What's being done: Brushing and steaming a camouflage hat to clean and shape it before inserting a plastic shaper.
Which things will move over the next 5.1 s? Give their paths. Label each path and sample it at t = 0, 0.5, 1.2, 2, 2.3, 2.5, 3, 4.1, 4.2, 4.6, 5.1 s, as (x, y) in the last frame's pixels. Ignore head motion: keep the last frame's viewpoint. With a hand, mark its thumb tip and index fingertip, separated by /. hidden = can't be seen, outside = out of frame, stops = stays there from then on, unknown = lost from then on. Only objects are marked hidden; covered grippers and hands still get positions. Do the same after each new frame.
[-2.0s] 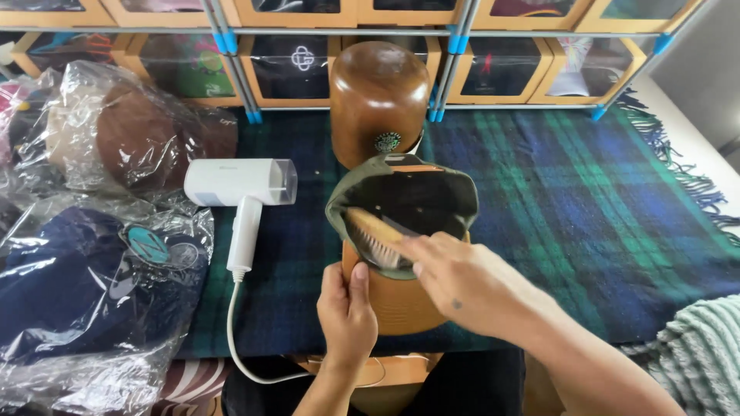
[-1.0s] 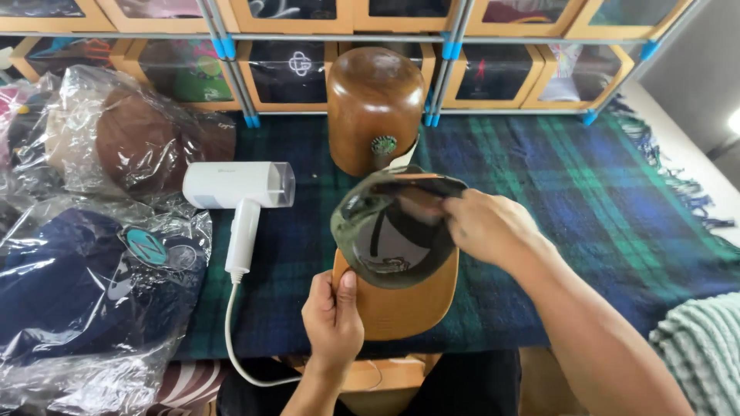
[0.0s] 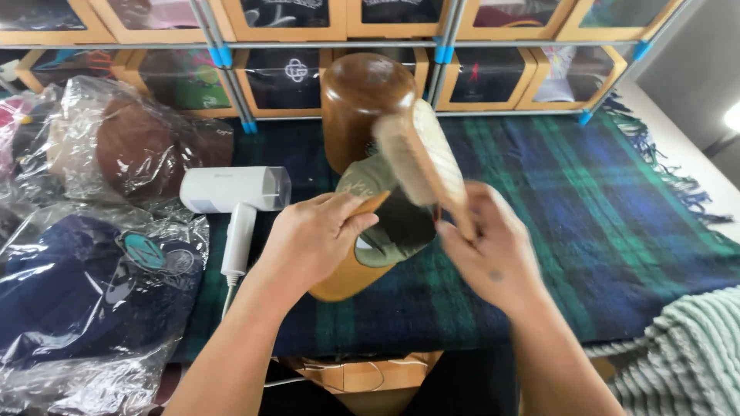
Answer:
green patterned cap with tan brim: (372, 226) (378, 231) (377, 220) (363, 214) (357, 202) (370, 212) (384, 221) (366, 185) (356, 180) (380, 220) (405, 197)
wooden bristle brush: (434, 168) (413, 106) (385, 233) (420, 220) (416, 235) (377, 263) (435, 123) (447, 215) (453, 214) (396, 225) (394, 276)
left hand: (379, 213)/(360, 210) (337, 271)/(308, 229) (327, 249)/(308, 227) (298, 242)/(285, 231) (300, 235)/(289, 231) (322, 231)/(309, 227) (348, 168)/(330, 169) (315, 208)/(310, 195) (311, 177)/(305, 160) (383, 167)/(376, 162) (390, 139)/(394, 144)
right hand: (445, 225)/(448, 191) (418, 183)/(416, 169) (397, 270)/(394, 238) (444, 273)/(432, 239) (436, 270)/(427, 241) (397, 302)/(389, 272) (431, 188)/(447, 175) (462, 256)/(463, 228) (473, 265)/(478, 233) (431, 238)/(424, 233) (423, 297)/(398, 272)

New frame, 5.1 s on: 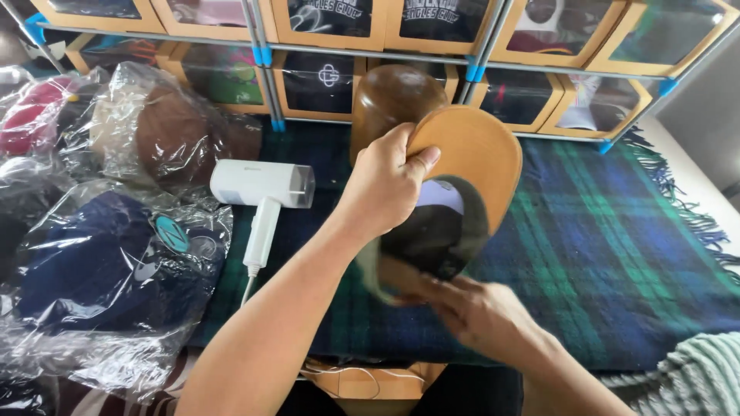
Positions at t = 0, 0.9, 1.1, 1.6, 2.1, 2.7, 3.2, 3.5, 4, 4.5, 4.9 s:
green patterned cap with tan brim: (439, 206) (425, 218) (450, 194) (406, 206) (420, 237) (434, 221) (422, 224) (410, 227) (431, 237) (448, 228) (439, 235)
wooden bristle brush: (414, 283) (436, 243) (441, 241) (529, 197) (471, 135) (412, 224) (429, 241) (497, 232) (394, 302) (409, 239) (468, 175)
left hand: (432, 149)/(432, 155) (431, 159)/(421, 173) (439, 154)/(440, 155) (342, 206)/(331, 199) (380, 252)/(342, 210) (377, 260)/(368, 261) (361, 267)/(350, 263) (354, 254)/(353, 247) (345, 217)/(361, 216) (394, 287)/(392, 216) (397, 268)/(383, 226)
right hand: (440, 306)/(418, 279) (470, 275)/(459, 246) (465, 278)/(456, 245) (492, 239)/(511, 236) (490, 181)/(500, 176) (426, 256)/(422, 238) (457, 271)/(445, 248) (514, 277)/(523, 248) (428, 324)/(416, 293) (433, 270)/(432, 238) (481, 207)/(482, 176)

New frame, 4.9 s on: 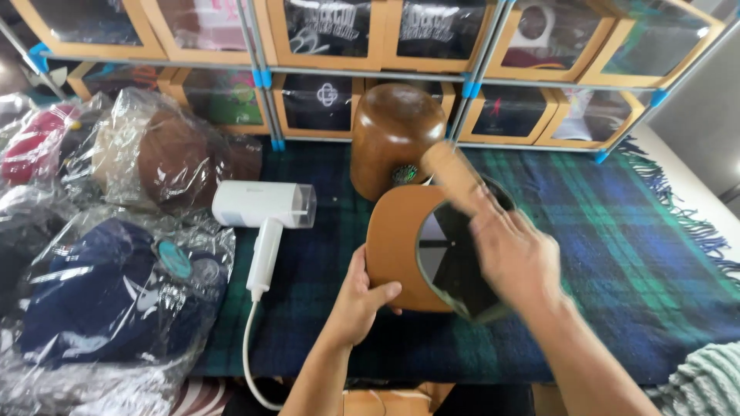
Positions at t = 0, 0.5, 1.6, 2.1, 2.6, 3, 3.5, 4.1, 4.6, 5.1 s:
green patterned cap with tan brim: (439, 250) (454, 242) (428, 234) (426, 223) (423, 225) (391, 218) (408, 215) (413, 205) (424, 232) (434, 203)
wooden bristle brush: (465, 190) (387, 267) (415, 233) (440, 243) (426, 253) (520, 220) (507, 147) (391, 277) (428, 249) (422, 309)
left hand: (399, 284)/(383, 242) (404, 285)/(412, 283) (357, 250)/(379, 236) (373, 277)/(374, 264) (370, 281)/(368, 267) (339, 216)/(341, 199) (368, 227)/(372, 207) (370, 229)/(379, 242) (419, 183)/(403, 201) (392, 196)/(393, 181)
right hand: (479, 221)/(479, 190) (430, 289)/(410, 277) (447, 264)/(430, 250) (450, 277)/(447, 243) (436, 290)/(417, 259) (515, 270)/(518, 276) (463, 200)/(486, 199) (398, 294)/(397, 305) (460, 261)/(439, 241) (454, 337)/(449, 346)

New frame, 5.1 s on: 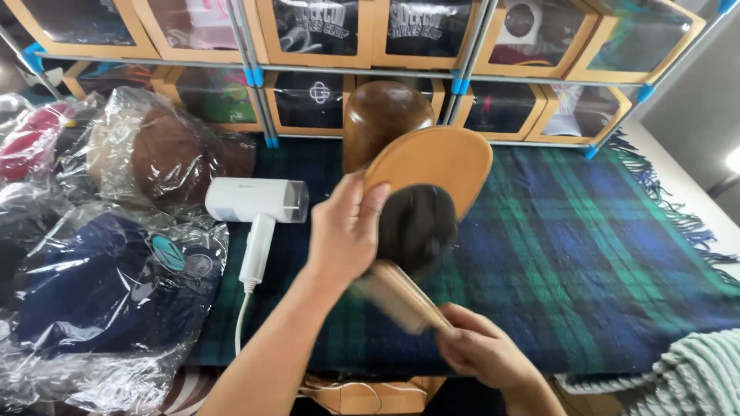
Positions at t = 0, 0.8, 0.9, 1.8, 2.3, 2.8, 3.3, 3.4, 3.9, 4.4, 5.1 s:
green patterned cap with tan brim: (421, 196) (398, 255) (389, 270) (379, 265) (386, 256) (380, 244) (384, 254) (382, 251) (383, 249) (388, 250) (395, 252)
wooden bristle brush: (412, 303) (493, 235) (470, 245) (508, 241) (512, 252) stops
white plastic hat shaper: hidden hidden (410, 175) (410, 175) (410, 175) (410, 175) (410, 175) (410, 175) (445, 169) (485, 163) (396, 241)
left hand: (379, 190)/(380, 175) (340, 296)/(363, 297) (334, 313)/(358, 308) (331, 302)/(331, 284) (367, 277)/(316, 252) (320, 288)/(353, 278) (345, 284)/(342, 288) (347, 288)/(339, 281) (342, 290)/(338, 272) (349, 285)/(310, 240) (358, 244)/(357, 247)
right hand: (443, 329)/(439, 338) (465, 281)/(477, 275) (453, 287)/(467, 284) (510, 252)/(527, 242) (435, 279)/(449, 246) (373, 307)/(368, 265) (442, 225)/(437, 206) (446, 216)/(436, 207) (421, 205)/(419, 190) (534, 203)/(550, 180) (433, 234)/(425, 223)

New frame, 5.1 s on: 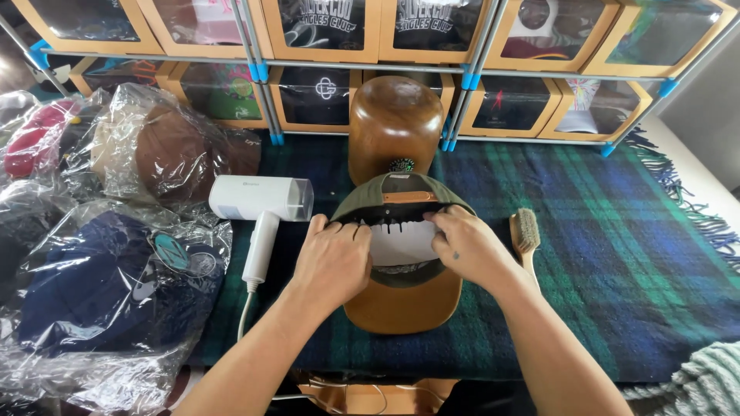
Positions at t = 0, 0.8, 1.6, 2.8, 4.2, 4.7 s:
white plastic hat shaper: (401, 243) (393, 249) (388, 248) (405, 226) (397, 222) (393, 223)
left hand: (363, 244)/(361, 247) (349, 232)/(354, 230) (340, 233)/(350, 234) (345, 235)/(349, 233) (356, 228)/(356, 227) (341, 226)/(348, 237)
right hand: (440, 234)/(432, 222) (425, 241)/(438, 233) (396, 274)/(416, 273) (384, 273)/(381, 275) (366, 269)/(352, 262) (371, 270)/(369, 260)

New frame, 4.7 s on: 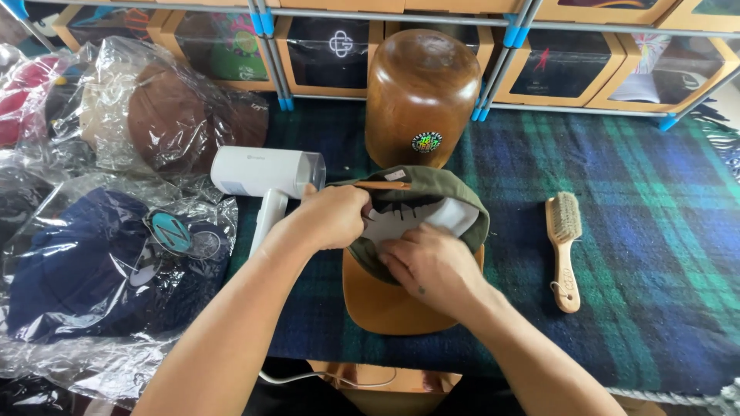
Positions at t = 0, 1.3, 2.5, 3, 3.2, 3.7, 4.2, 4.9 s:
green patterned cap with tan brim: (413, 248) (426, 242) (423, 249) (419, 246) (420, 247) (417, 249) (420, 263) (420, 269)
white plastic hat shaper: (416, 220) (444, 240) (425, 249) (453, 240) (448, 244) (442, 248) (421, 270) (422, 275)
left hand: (353, 211)/(362, 223) (441, 251)/(430, 225) (401, 244)/(383, 240) (430, 232)/(438, 224) (437, 228)/(445, 224) (445, 232)/(447, 235) (409, 308)/(376, 279) (407, 326)/(375, 278)
right hand: (386, 261)/(384, 249) (465, 249)/(465, 249) (451, 244)/(462, 237) (478, 224)/(459, 227) (483, 229)/(464, 226) (482, 217)/(466, 222) (438, 327)/(444, 265) (438, 333)/(450, 275)

